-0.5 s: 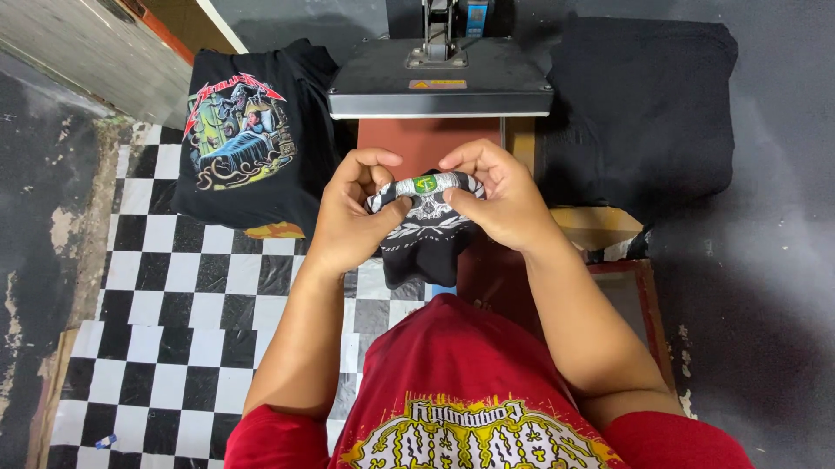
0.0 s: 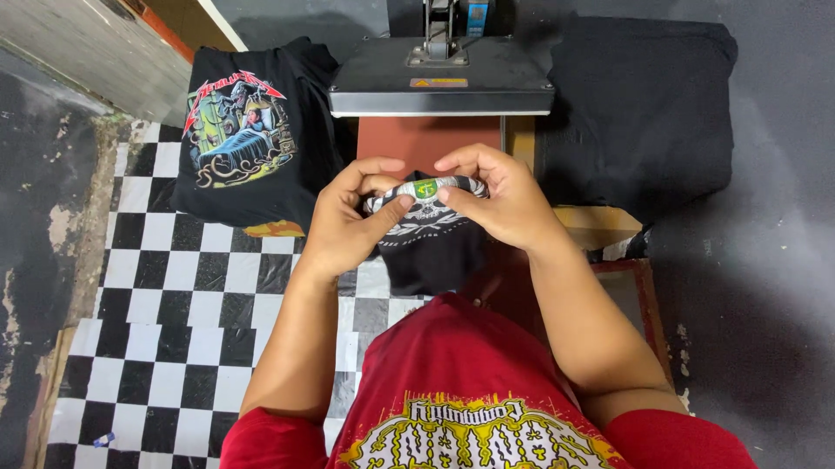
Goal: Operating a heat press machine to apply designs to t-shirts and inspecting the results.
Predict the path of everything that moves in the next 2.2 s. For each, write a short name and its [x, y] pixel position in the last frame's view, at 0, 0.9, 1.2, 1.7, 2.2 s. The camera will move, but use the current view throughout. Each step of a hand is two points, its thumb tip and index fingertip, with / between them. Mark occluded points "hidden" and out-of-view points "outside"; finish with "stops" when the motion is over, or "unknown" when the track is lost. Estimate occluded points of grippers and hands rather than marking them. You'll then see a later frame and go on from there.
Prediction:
black t-shirt with white skull print: [427, 228] [428, 227] [422, 219] [421, 223] [406, 225]
left hand: [414, 201]/[406, 164] [418, 195]/[416, 198] [395, 181]/[401, 192] [386, 182]/[388, 194] [358, 180]/[364, 193]
right hand: [442, 193]/[438, 164] [437, 190]/[437, 188] [445, 197]/[443, 197] [446, 192]/[449, 196] [443, 200]/[441, 204]

